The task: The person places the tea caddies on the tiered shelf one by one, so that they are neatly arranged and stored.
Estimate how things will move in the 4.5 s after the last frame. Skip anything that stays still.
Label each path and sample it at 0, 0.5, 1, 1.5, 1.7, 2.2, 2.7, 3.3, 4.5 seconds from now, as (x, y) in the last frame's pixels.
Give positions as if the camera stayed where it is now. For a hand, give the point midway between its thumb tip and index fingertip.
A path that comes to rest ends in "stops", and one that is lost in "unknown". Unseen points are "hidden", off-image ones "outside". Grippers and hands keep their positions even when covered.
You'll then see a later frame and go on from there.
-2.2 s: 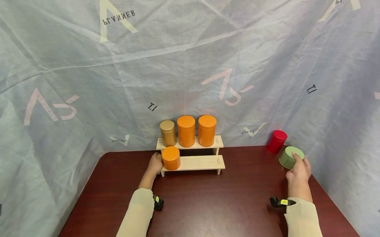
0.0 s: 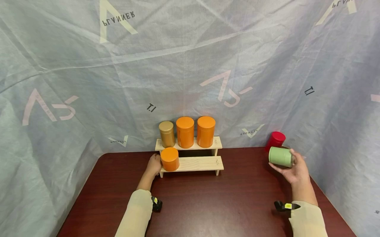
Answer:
green tea caddy: (281, 157) (271, 157) (263, 157) (257, 157) (254, 158) (248, 158) (241, 158) (227, 159) (198, 164)
right hand: (292, 150) (275, 152) (267, 151) (260, 152) (257, 152) (251, 152) (243, 154) (228, 157) (202, 160)

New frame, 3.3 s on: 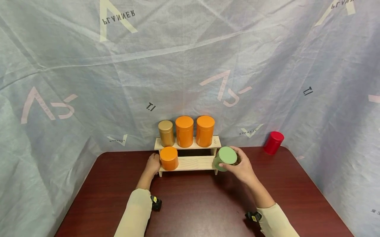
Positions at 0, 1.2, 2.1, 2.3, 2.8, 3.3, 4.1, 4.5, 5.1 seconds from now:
green tea caddy: (226, 159) (197, 163) (189, 161) (189, 160) stops
right hand: (227, 156) (201, 159) (192, 158) (191, 158) (190, 158) (190, 159) (201, 162) (215, 158) (245, 144)

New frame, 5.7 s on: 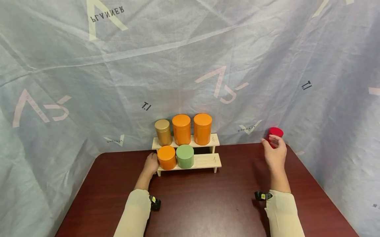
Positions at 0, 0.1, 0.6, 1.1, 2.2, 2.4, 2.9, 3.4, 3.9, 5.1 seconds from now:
red tea caddy: (274, 138) (274, 138) (274, 138) (274, 138) (270, 140) (268, 141) (261, 144) (252, 141) (235, 145) (209, 151)
right hand: (269, 137) (271, 137) (277, 137) (282, 136) (276, 136) (275, 136) (268, 139) (258, 136) (240, 140) (214, 150)

